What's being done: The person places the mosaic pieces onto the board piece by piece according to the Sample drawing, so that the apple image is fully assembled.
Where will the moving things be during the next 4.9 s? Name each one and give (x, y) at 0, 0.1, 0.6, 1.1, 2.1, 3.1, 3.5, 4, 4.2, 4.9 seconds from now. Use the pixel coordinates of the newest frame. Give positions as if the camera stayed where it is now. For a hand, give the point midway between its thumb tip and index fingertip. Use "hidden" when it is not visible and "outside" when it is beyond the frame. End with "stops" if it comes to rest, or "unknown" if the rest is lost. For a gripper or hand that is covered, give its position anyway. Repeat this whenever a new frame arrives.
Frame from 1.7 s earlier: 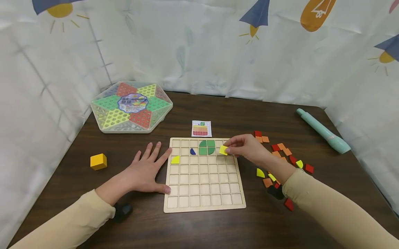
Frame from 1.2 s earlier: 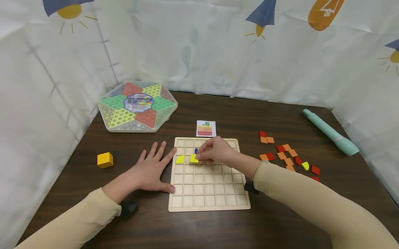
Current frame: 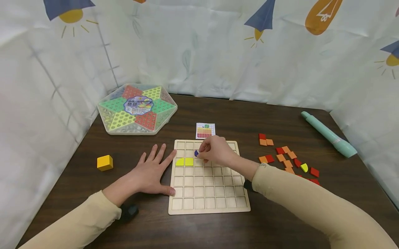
yellow quarter-circle tile: (304, 167) (304, 167) (304, 167) (304, 166) (298, 155) (199, 161) stops
right hand: (194, 158) (205, 154) (280, 147) (300, 165) (290, 161) (195, 163) (193, 164) (194, 164) (194, 164) (243, 152)

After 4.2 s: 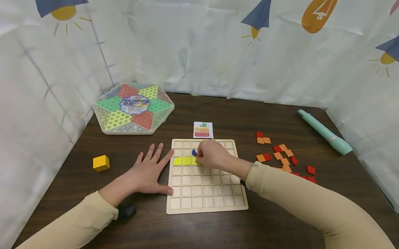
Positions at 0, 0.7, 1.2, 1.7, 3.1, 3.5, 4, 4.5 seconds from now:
yellow quarter-circle tile: (262, 174) (262, 174) (261, 173) (260, 172) (208, 157) (205, 161) stops
right hand: (191, 163) (241, 151) (256, 175) (254, 178) (202, 158) (199, 162) (199, 162) (203, 158)

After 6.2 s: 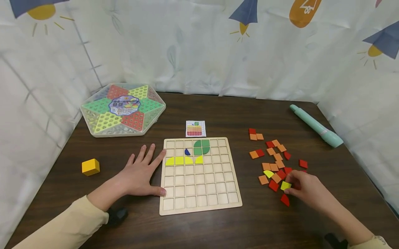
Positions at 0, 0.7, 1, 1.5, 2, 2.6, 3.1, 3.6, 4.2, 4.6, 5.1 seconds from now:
yellow square tile: (286, 186) (233, 161) (215, 158) (208, 159) stops
yellow quarter-circle tile: (269, 174) (269, 174) (269, 174) (269, 174) (269, 174) (269, 174) (267, 173) (267, 173) (230, 158) (217, 158) (216, 159)
right hand: (282, 190) (228, 163) (211, 159) (201, 159) (200, 160) (244, 163) (264, 177) (263, 176) (227, 160) (212, 158) (211, 159)

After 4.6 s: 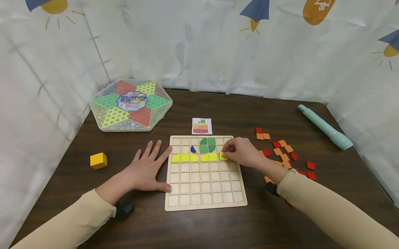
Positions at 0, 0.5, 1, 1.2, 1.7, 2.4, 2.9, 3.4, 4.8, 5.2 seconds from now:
orange square tile: (267, 180) (267, 180) (267, 180) (267, 180) (267, 180) (269, 180) (253, 167) (224, 165) stops
right hand: (218, 157) (217, 158) (224, 155) (235, 155) (262, 170) (263, 182) (249, 170) (220, 166) (221, 160) (237, 152)

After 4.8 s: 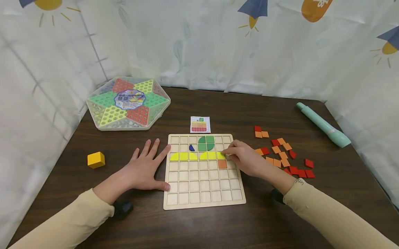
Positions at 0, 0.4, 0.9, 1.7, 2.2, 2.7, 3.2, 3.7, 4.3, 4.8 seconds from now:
orange square tile: (259, 151) (258, 152) (258, 152) (259, 156) (233, 166) (224, 174) stops
right hand: (220, 158) (235, 150) (256, 153) (256, 158) (231, 167) (220, 175) (219, 175) (224, 169) (262, 161) (263, 164)

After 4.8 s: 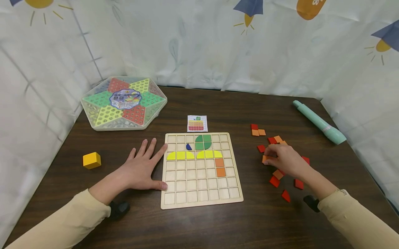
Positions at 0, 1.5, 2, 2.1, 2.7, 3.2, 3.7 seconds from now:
orange square tile: (265, 159) (211, 163) stops
right hand: (260, 162) (204, 163) (204, 163) (204, 163) (223, 157) (267, 166) (274, 176)

